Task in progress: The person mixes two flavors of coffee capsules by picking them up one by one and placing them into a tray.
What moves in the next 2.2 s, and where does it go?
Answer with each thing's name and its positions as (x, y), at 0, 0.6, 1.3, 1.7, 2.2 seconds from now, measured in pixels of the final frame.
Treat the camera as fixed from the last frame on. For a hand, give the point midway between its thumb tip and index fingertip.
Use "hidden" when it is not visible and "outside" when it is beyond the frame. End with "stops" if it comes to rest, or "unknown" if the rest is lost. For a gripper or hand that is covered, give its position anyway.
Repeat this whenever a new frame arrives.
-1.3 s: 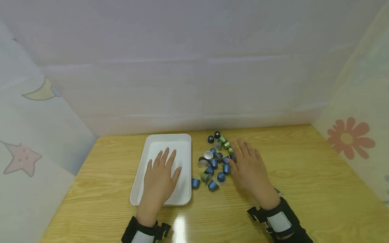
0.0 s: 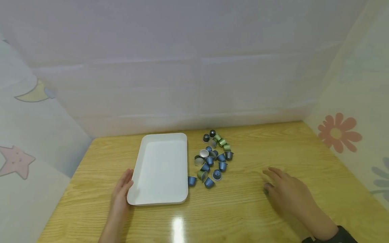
blue coffee capsule: (266, 190) (268, 189) (252, 181) (228, 176) (203, 176)
right hand: (269, 180) (270, 192) (255, 183) (232, 178) (207, 177)

